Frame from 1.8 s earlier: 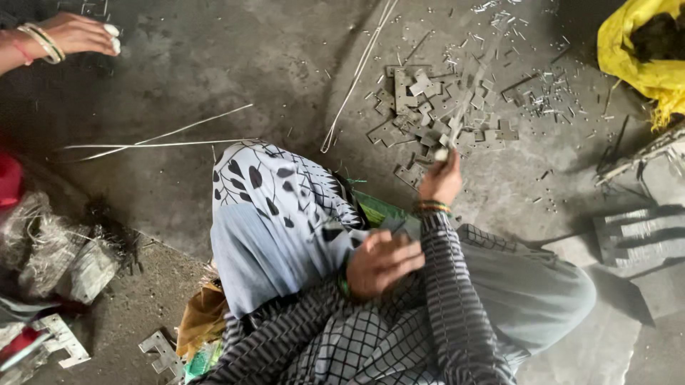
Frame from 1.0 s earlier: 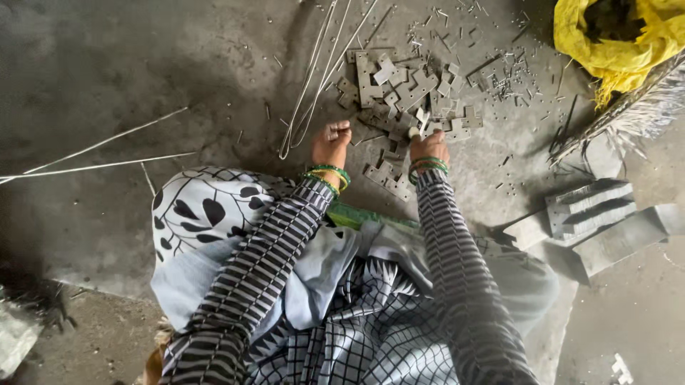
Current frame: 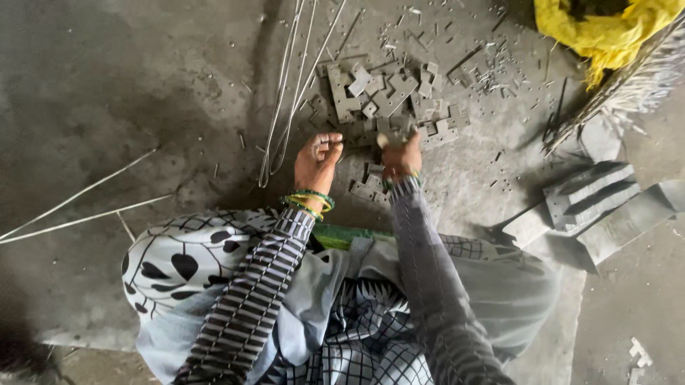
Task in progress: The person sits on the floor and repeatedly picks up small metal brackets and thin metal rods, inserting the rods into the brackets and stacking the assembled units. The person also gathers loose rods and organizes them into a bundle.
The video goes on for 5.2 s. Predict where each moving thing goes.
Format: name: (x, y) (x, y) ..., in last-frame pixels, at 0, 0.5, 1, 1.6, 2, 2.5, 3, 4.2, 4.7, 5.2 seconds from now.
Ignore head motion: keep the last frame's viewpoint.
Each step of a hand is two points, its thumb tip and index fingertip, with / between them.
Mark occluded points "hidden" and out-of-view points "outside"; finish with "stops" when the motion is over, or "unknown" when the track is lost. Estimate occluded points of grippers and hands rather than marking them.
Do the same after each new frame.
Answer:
stack of notched metal hinge plates: (390, 102) (390, 102) (390, 102) (390, 102) (390, 102) (390, 102) (390, 102) (323, 157) (302, 157) (289, 149)
left hand: (341, 146)/(338, 137) (343, 153)/(343, 147) (343, 154)/(342, 148) (344, 160)/(344, 155) (343, 161)/(343, 157) (343, 162)/(340, 164) (321, 156)/(315, 136) (278, 150)/(295, 148) (255, 146)/(289, 143) (263, 140)/(298, 143)
right hand: (389, 142)/(411, 131) (444, 105)/(444, 102) (448, 95)/(455, 95) (596, 37)/(617, 21) (487, 88)/(474, 71) (464, 100)/(459, 83) (392, 120)/(412, 87) (354, 171)/(354, 157) (351, 166)/(363, 161) (349, 103)/(356, 96)

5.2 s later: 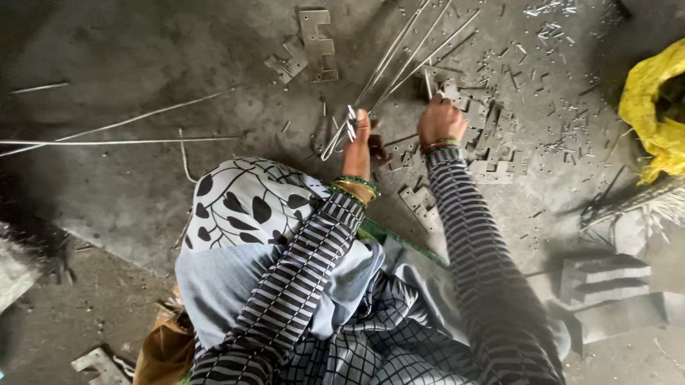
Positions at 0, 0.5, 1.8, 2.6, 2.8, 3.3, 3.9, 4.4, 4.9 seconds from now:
stack of notched metal hinge plates: (355, 128) (385, 163) (379, 149) (387, 181) (380, 179) (380, 177) (392, 180) (360, 142) (383, 148)
left hand: (358, 116)/(381, 129) (387, 134)/(406, 152) (400, 144)/(407, 154) (413, 161)/(420, 187) (408, 160)/(411, 179) (406, 158)/(411, 181) (419, 161)/(436, 175) (376, 122)/(393, 135) (390, 129)/(414, 139)
right hand: (434, 107)/(443, 103) (427, 225)/(442, 207) (426, 206)/(468, 191) (470, 201)/(487, 183) (468, 201)/(481, 189) (482, 190)/(493, 185) (472, 152)/(491, 115) (451, 171)/(457, 161) (445, 174)/(441, 160)

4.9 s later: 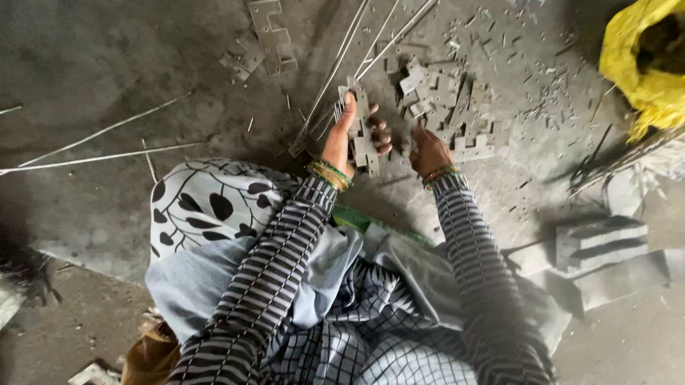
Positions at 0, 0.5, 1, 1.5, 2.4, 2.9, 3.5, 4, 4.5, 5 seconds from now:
stack of notched metal hinge plates: (358, 126) (344, 128) (361, 127) (348, 122) (355, 121) (346, 122) (369, 134) (364, 126) (367, 134) (373, 130)
left hand: (347, 100)/(377, 110) (336, 100)/(361, 108) (353, 105)/(381, 124) (343, 102)/(367, 109) (375, 122)/(378, 124) (357, 111)/(367, 114) (362, 111)/(387, 121) (364, 115)/(377, 115) (371, 116)/(380, 115) (375, 115)/(386, 118)
right hand: (422, 146)/(417, 131) (394, 167)/(406, 141) (425, 111)/(444, 82) (408, 135)/(430, 113) (431, 127)/(442, 113) (436, 118)/(437, 90) (426, 158)/(443, 127) (441, 132)/(462, 117) (459, 135)/(457, 127) (471, 137)/(480, 134)

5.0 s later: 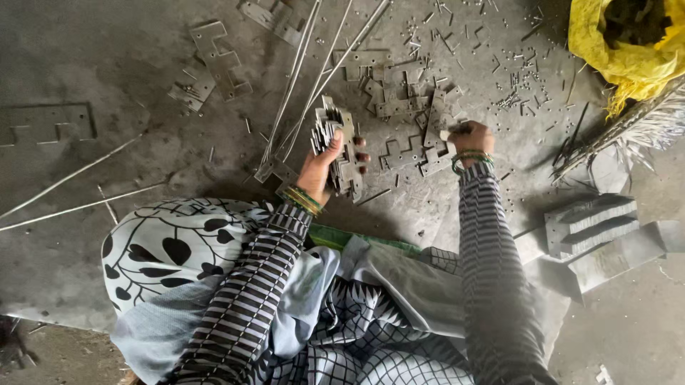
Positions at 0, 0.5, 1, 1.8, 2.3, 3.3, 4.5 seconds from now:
stack of notched metal hinge plates: (337, 145) (338, 152) (375, 187) (352, 164) (332, 145) (335, 160) (350, 149)
left hand: (335, 131)/(350, 130) (338, 134)/(353, 136) (370, 176)/(376, 171) (353, 151)/(369, 144) (334, 134)/(347, 126) (340, 145)/(355, 136) (346, 142)/(356, 140)
right hand: (449, 131)/(459, 126) (438, 124)/(448, 122) (433, 140)/(479, 143) (408, 172)/(412, 137) (411, 183)/(411, 164) (409, 184)/(422, 150) (404, 134)/(397, 128)

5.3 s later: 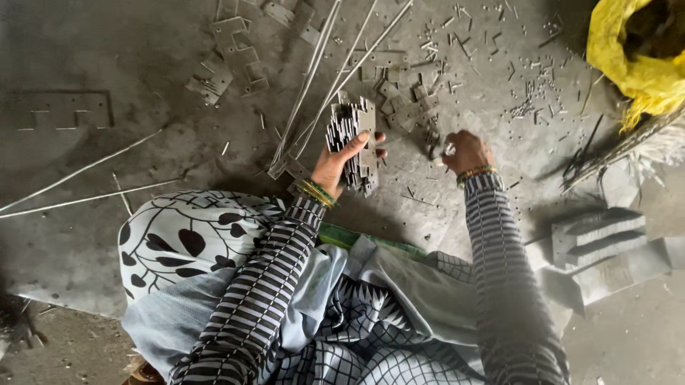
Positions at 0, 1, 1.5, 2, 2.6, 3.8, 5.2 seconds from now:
stack of notched metal hinge plates: (352, 143) (349, 147) (342, 134) (340, 136) (328, 121) (324, 133) (340, 133)
small notched metal plate: hidden hidden hidden hidden (383, 106) (370, 183) (377, 161)
left hand: (363, 136)/(372, 121) (338, 135)/(369, 122) (337, 125)/(349, 116) (327, 124)/(352, 124) (315, 114)/(344, 102) (299, 126)/(320, 106) (313, 115)/(344, 108)
right hand: (447, 156)/(447, 140) (397, 117)/(450, 95) (421, 82)/(416, 71) (395, 78)/(401, 63) (391, 116)/(396, 91) (400, 175)/(394, 168) (431, 161)/(418, 157)

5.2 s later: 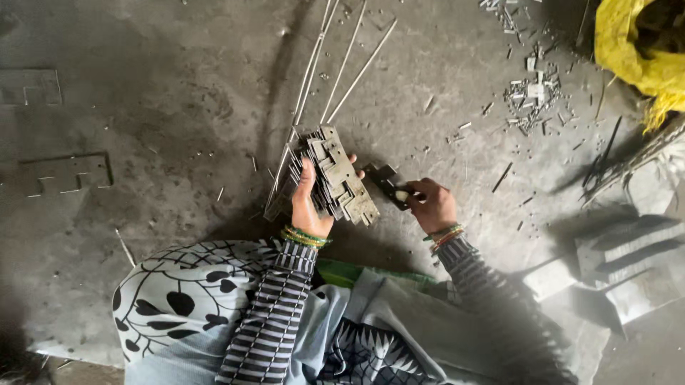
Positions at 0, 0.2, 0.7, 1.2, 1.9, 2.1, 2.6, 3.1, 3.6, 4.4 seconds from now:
stack of notched metal hinge plates: (331, 175) (332, 190) (376, 192) (372, 199) (372, 208) (367, 205) (371, 201) (377, 205) (381, 201) (539, 263)
small notched metal plate: (385, 184) (474, 135) hidden hidden hidden hidden hidden hidden hidden hidden
short metal hinge leaf: (278, 209) (278, 209) (278, 209) (278, 209) (277, 170) (97, 140) hidden hidden hidden hidden
left hand: (300, 163)/(334, 148) (307, 178)/(339, 165) (350, 183)/(379, 175) (380, 211)/(363, 188) (245, 172)/(241, 173) (234, 146)/(174, 126) (342, 205)/(359, 174) (354, 212)/(366, 173) (356, 203)/(367, 171) (506, 271)/(522, 229)
right hand: (441, 180)/(428, 177) (481, 152)/(481, 148) (370, 221)/(400, 185) (379, 229)/(393, 188) (380, 232)/(391, 193) (376, 229)/(387, 192) (378, 229)/(404, 187) (367, 221)/(415, 184) (368, 220)/(420, 180) (529, 291)/(580, 255)

